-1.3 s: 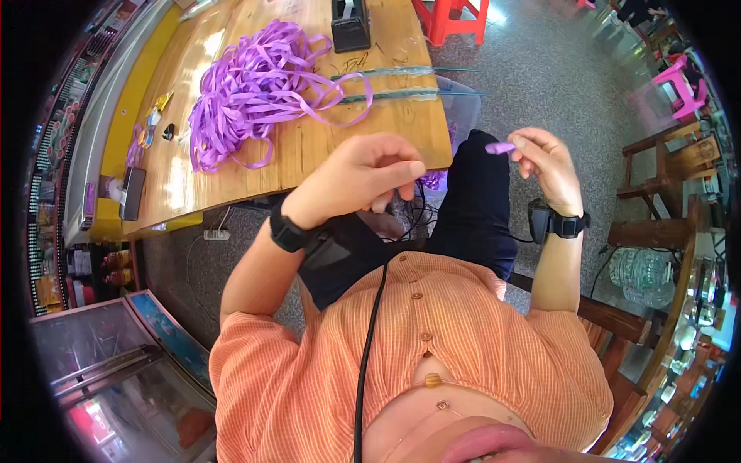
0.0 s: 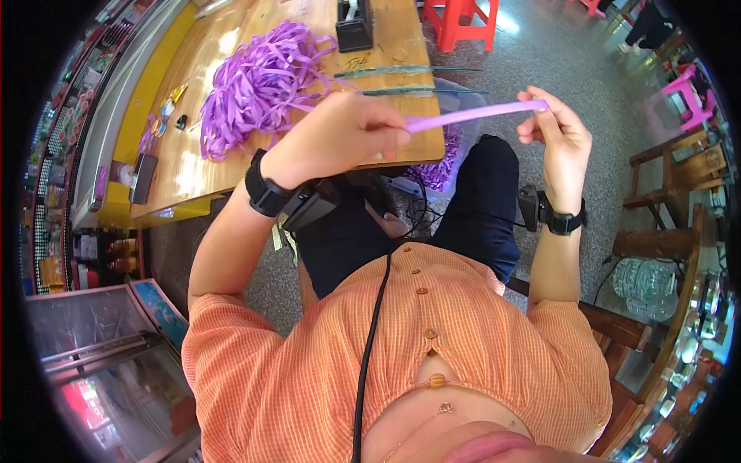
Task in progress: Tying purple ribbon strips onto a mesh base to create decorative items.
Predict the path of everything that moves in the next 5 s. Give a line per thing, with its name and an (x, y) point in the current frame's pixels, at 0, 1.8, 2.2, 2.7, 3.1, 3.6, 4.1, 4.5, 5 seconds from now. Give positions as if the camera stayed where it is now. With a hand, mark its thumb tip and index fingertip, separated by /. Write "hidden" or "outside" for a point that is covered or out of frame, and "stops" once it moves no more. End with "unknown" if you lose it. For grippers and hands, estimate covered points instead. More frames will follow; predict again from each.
purple ribbon strip: (475, 113) (549, 143) (536, 141) (512, 130) (484, 104) (447, 89) (448, 124) (448, 134) (450, 115)
purple ribbon strip: hidden (375, 97) (351, 102) stops
left hand: (404, 145)/(401, 146) (310, 105)/(312, 98) (288, 41)/(286, 17) (506, 129)/(504, 126) (472, 62)/(469, 63) (443, 73)/(451, 65) (443, 71)/(447, 65) (441, 71)/(445, 65) (468, 189)/(481, 178)
right hand: (542, 105)/(531, 89) (640, 127)/(634, 114) (560, 121)/(547, 108) (531, 102)/(521, 86) (495, 71)/(486, 61) (447, 86)/(438, 76) (442, 168)/(437, 171) (445, 195)/(441, 194) (449, 212)/(443, 215)

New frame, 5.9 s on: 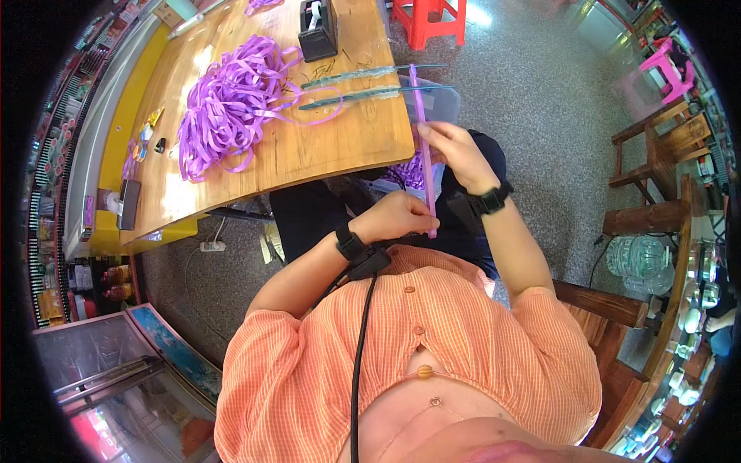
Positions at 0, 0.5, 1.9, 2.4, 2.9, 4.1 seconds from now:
purple ribbon strip: (425, 150) (428, 153) (433, 153) (435, 155) (441, 147) (413, 61)
left hand: (437, 224)/(432, 230) (439, 233)/(435, 233) (452, 249)/(452, 253) (452, 253)/(453, 255) (468, 231)/(459, 238) (394, 1)/(396, 5)
right hand: (424, 130)/(414, 135) (416, 110)/(409, 118) (447, 141)/(438, 121) (422, 96)/(412, 104) (436, 104)/(430, 103) (402, 21)/(405, 23)

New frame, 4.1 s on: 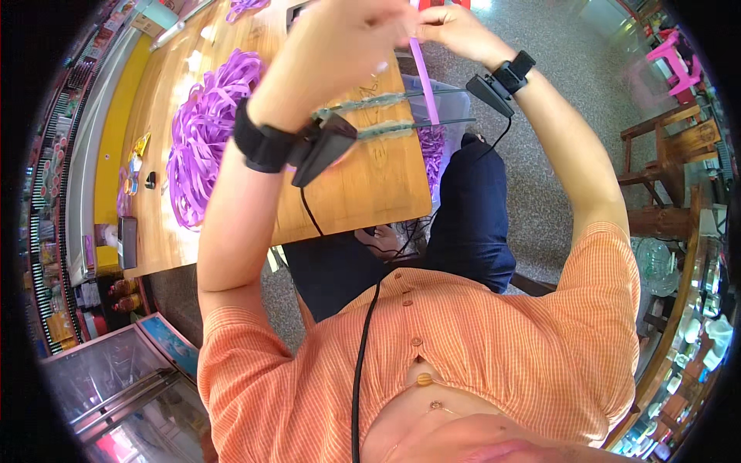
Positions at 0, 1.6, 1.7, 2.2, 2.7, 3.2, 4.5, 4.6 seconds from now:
purple ribbon strip: (424, 79) (435, 152) (428, 113) (429, 109) (428, 130) (438, 152) (429, 99) (430, 104)
left hand: (409, 20)/(410, 22) (430, 90)/(422, 85) (428, 88)/(420, 85) (428, 88)/(420, 84) (428, 88)/(420, 84) (429, 88)/(420, 83) (427, 89)/(426, 85) (423, 89)/(421, 90)
right hand: (411, 31)/(413, 32) (442, 216)/(440, 209) (445, 218)/(441, 211) (425, 141)/(429, 133) (428, 176)/(429, 171) (446, 225)/(443, 214) (426, 76)/(419, 67) (432, 78)/(425, 71)

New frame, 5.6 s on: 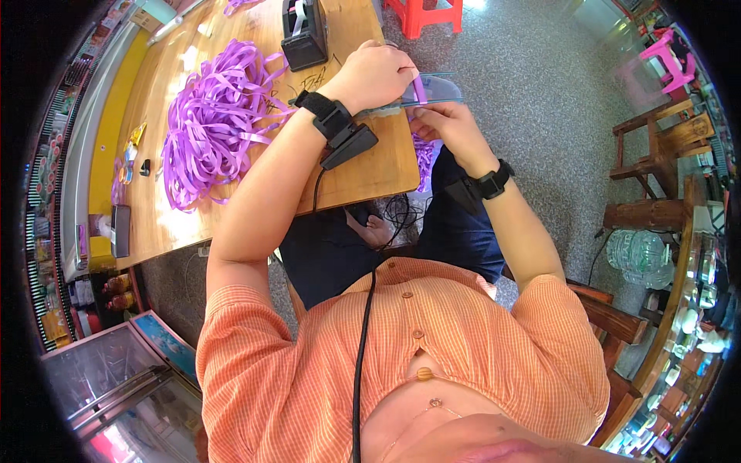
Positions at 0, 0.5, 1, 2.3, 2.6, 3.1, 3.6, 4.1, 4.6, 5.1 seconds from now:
purple ribbon strip: (419, 89) (421, 92) (417, 83) (414, 68) (414, 75) (418, 91) (417, 92) (416, 90) stops
left hand: (414, 72)/(408, 73) (417, 95)/(401, 114) (425, 95)/(416, 114) (425, 102)/(417, 119) (422, 103)/(415, 122) (409, 81)/(411, 83) (409, 78)/(409, 86) (410, 73)/(408, 78) (425, 96)/(420, 115) (429, 105)/(425, 120)
right hand: (417, 112)/(408, 116) (424, 119)/(415, 122) (445, 94)/(435, 93) (399, 35)/(394, 32) (400, 53)/(402, 54) (411, 72)/(403, 72) (427, 107)/(414, 94) (417, 112)/(410, 117) (426, 109)/(416, 116) (344, 17)/(348, 24)

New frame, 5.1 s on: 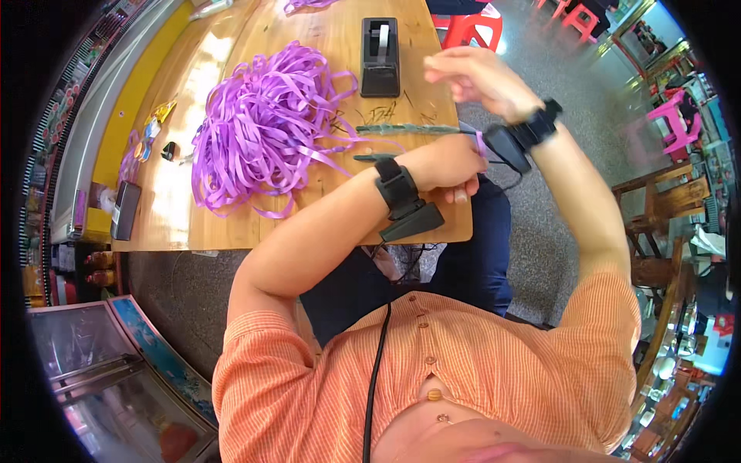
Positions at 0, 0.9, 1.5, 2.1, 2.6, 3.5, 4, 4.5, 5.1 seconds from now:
piece of clear tape: hidden (384, 36) (396, 81) (481, 130) hidden hidden hidden hidden hidden
right hand: (434, 60)/(430, 66) (388, 33)/(391, 41) (394, 88)/(402, 93) (488, 124)/(492, 128) (485, 140)/(488, 137) (490, 140)/(475, 149) (520, 147)/(504, 130) (484, 143)/(459, 136) (469, 143)/(449, 143)

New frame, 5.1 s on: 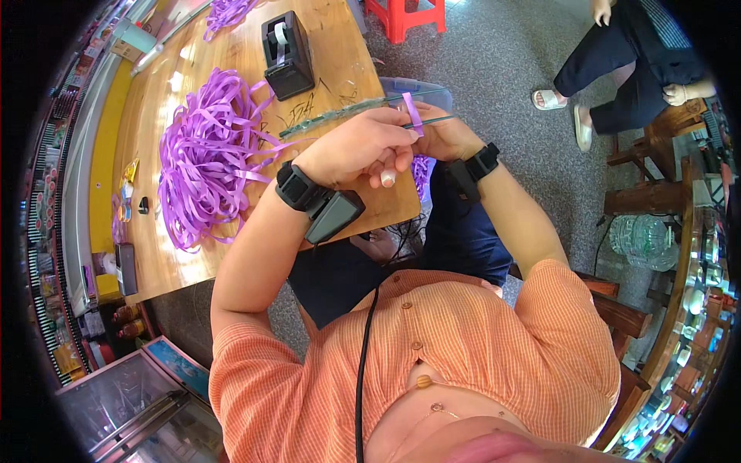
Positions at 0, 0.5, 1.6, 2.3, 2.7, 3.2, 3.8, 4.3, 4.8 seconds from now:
purple ribbon strip: (412, 113) (415, 113) (454, 129) hidden hidden hidden hidden hidden hidden
purple ribbon strip: hidden hidden hidden hidden hidden (259, 102) (344, 73) (437, 109) (542, 162)
left hand: (415, 135)/(421, 138) (416, 133)/(418, 140) (422, 136)/(433, 126) (239, 103)/(245, 90) (211, 101)/(216, 91) (202, 64)/(194, 62) (200, 72)/(222, 64) (304, 98)/(312, 94) (511, 186)/(514, 152)
right hand: (410, 108)/(391, 113) (425, 84)/(404, 106) (466, 115)/(455, 121) (463, 145)/(454, 137) (484, 146)/(471, 137) (304, 109)/(296, 60) (502, 82)/(481, 74) (579, 122)/(558, 121) (566, 121)/(541, 100)

